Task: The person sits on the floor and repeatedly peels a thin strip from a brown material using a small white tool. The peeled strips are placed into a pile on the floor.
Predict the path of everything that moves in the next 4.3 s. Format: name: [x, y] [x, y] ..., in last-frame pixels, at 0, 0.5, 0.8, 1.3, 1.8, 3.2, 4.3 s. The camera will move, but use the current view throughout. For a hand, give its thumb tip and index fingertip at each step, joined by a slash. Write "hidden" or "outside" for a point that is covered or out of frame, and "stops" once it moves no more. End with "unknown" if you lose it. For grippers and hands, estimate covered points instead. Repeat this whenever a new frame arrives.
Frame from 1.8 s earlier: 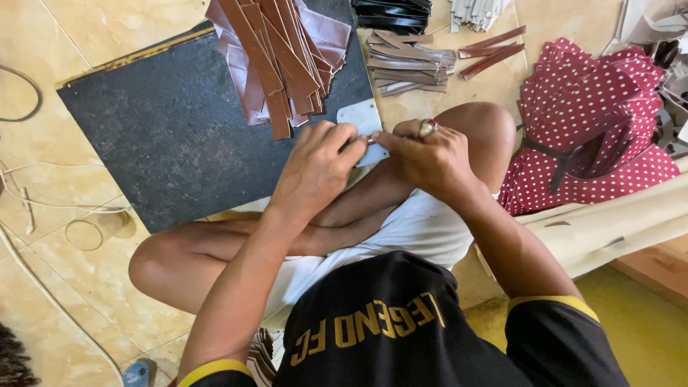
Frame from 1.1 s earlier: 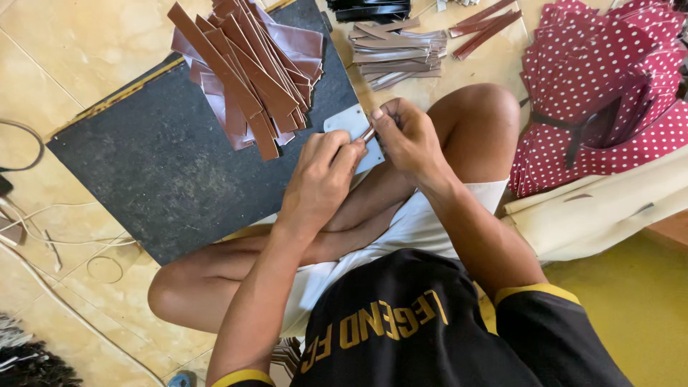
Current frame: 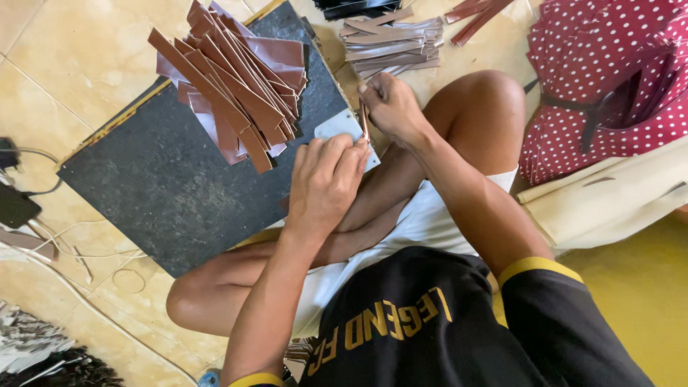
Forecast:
brown leather strip: [363, 120] [458, 64] [508, 3] [498, 9] hidden hidden hidden
brown leather strip: [199, 81] [199, 81] [194, 76] [203, 94] [186, 103] [356, 158] [378, 148]
left hand: [369, 153]/[362, 151] [369, 164]/[372, 147] [223, 87]/[184, 70] [194, 88]/[179, 71] [188, 105]/[162, 86] [359, 170]/[355, 149] [375, 167]/[372, 161]
right hand: [361, 87]/[370, 98] [509, 16]/[506, 22] [562, 0]/outside outside [396, 112]/[386, 92] [383, 146]/[370, 140] [388, 121]/[390, 127]

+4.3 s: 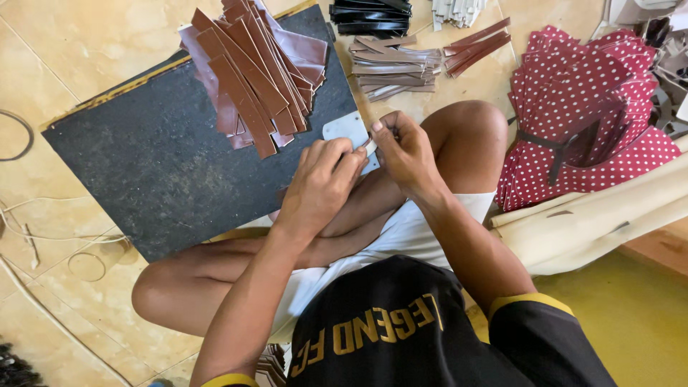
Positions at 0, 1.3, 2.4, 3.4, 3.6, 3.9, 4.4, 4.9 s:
brown leather strip: [365, 147] [394, 149] [346, 166] [366, 139] [369, 133] [370, 128] [387, 120] [505, 65]
brown leather strip: hidden hidden hidden [239, 69] [239, 69] [239, 69] [239, 69] [226, 64]
left hand: [362, 164]/[361, 157] [370, 151]/[375, 137] [339, 181]/[348, 162] [365, 163]/[361, 154] [367, 161]/[363, 152] [369, 161]/[365, 151] [371, 167]/[375, 144] [241, 81]/[205, 56]
right hand: [376, 127]/[376, 134] [443, 154]/[444, 151] [384, 164]/[362, 152] [374, 118]/[375, 128] [371, 111]/[374, 119] [366, 105]/[370, 113] [398, 76]/[399, 87] [542, 42]/[532, 41]

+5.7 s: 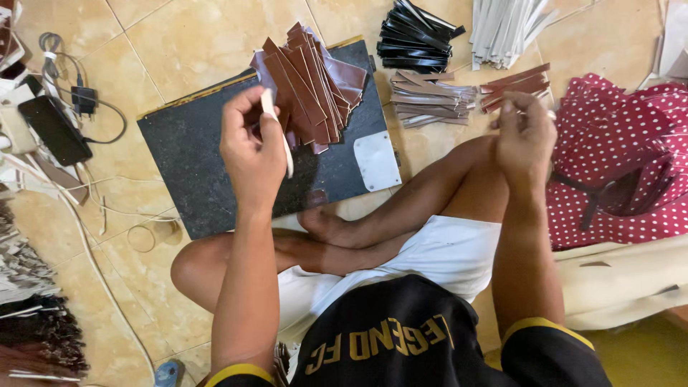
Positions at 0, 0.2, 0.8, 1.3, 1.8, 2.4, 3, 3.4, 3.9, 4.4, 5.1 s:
brown leather strip: [277, 131] [361, 172] [362, 174] [382, 166] [396, 163] [404, 156] [413, 137] [403, 155] [382, 172] [382, 170] [392, 160]
left hand: [274, 117]/[266, 97] [359, 171]/[369, 152] [383, 178]/[379, 157] [375, 186]/[381, 169] [392, 175]/[391, 162] [400, 173]/[394, 165] [402, 174]/[401, 158] [393, 153]/[400, 140] [363, 177]/[372, 168] [368, 186]/[379, 168] [381, 174]/[385, 162]
right hand: [506, 102]/[505, 95] [425, 146]/[422, 134] [401, 168]/[391, 156] [414, 177]/[394, 162] [405, 146]/[406, 157] [412, 132]/[415, 145] [434, 111]/[434, 122] [432, 190]/[436, 186] [396, 170]/[389, 160] [408, 178]/[390, 165] [403, 143]/[405, 154]

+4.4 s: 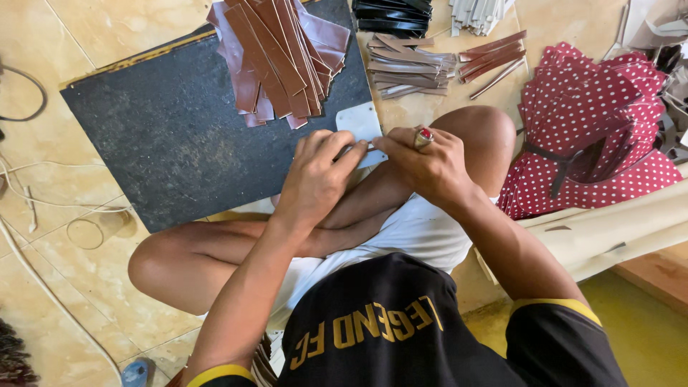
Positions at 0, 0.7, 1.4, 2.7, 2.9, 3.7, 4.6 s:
brown leather strip: [365, 146] [373, 136] [374, 129] [508, 79] [512, 80] [490, 75] hidden
brown leather strip: [269, 46] [269, 46] [269, 46] [269, 46] [265, 37] [267, 72] [365, 148]
left hand: [352, 165]/[365, 145] [366, 151]/[371, 138] [373, 148]/[371, 141] [263, 43]/[233, 22] [254, 45]/[231, 17] [242, 48]/[221, 33] [375, 154]/[375, 133]
right hand: [394, 155]/[376, 141] [385, 117]/[386, 130] [380, 103]/[386, 117] [546, 80]/[544, 80] [547, 76]/[545, 77] [525, 56]/[532, 45] [395, 141]/[388, 130]

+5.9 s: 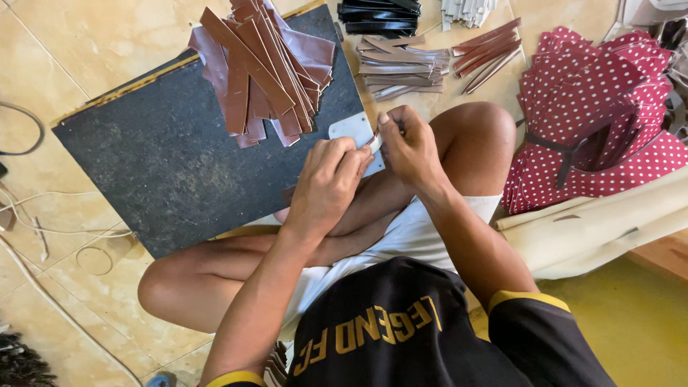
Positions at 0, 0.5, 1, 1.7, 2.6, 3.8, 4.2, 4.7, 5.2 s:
brown leather strip: [372, 143] [379, 130] [428, 114] [356, 158] [365, 139] [372, 128] [382, 114] [500, 84] [498, 73]
brown leather strip: [247, 61] [247, 61] [247, 61] [247, 61] [247, 61] [247, 61] [247, 61] [247, 61] [218, 87]
left hand: [371, 163]/[368, 154] [376, 158]/[372, 150] [383, 173]/[377, 145] [338, 164]/[350, 153] [365, 156]/[365, 146] [377, 157]/[367, 159] [379, 163]/[371, 153] [241, 47]/[189, 18] [210, 77]/[191, 56]
right hand: [383, 117]/[384, 130] [386, 99]/[386, 111] [483, 94]/[474, 99] [373, 159]/[363, 146] [374, 127]/[374, 136] [374, 96]/[379, 109] [403, 67]/[403, 84] [545, 70]/[539, 67] [534, 43]/[545, 31]

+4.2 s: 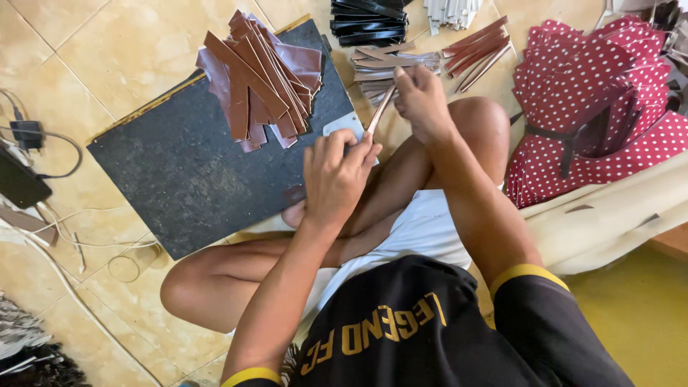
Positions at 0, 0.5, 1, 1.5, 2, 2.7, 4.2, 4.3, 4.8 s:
brown leather strip: [380, 111] [493, 74] [491, 66] hidden hidden hidden hidden hidden hidden
brown leather strip: [246, 75] [246, 75] [229, 88] [361, 154] [362, 148] [376, 137] [369, 141] [360, 148] [361, 148]
left hand: [376, 151]/[367, 141] [248, 59]/[204, 39] [220, 81]/[204, 64] [341, 162]/[357, 142] [353, 170]/[362, 149] [368, 153]/[371, 141] [363, 147]/[367, 131] [350, 156]/[354, 142] [358, 158]/[356, 146]
right hand: [398, 68]/[399, 84] [534, 56]/[528, 54] [522, 33]/[532, 21] [378, 145]/[366, 132] [394, 152]/[373, 142] [382, 120]/[385, 128] [384, 188]/[387, 180] [388, 161]/[384, 150] [378, 148]/[371, 140]

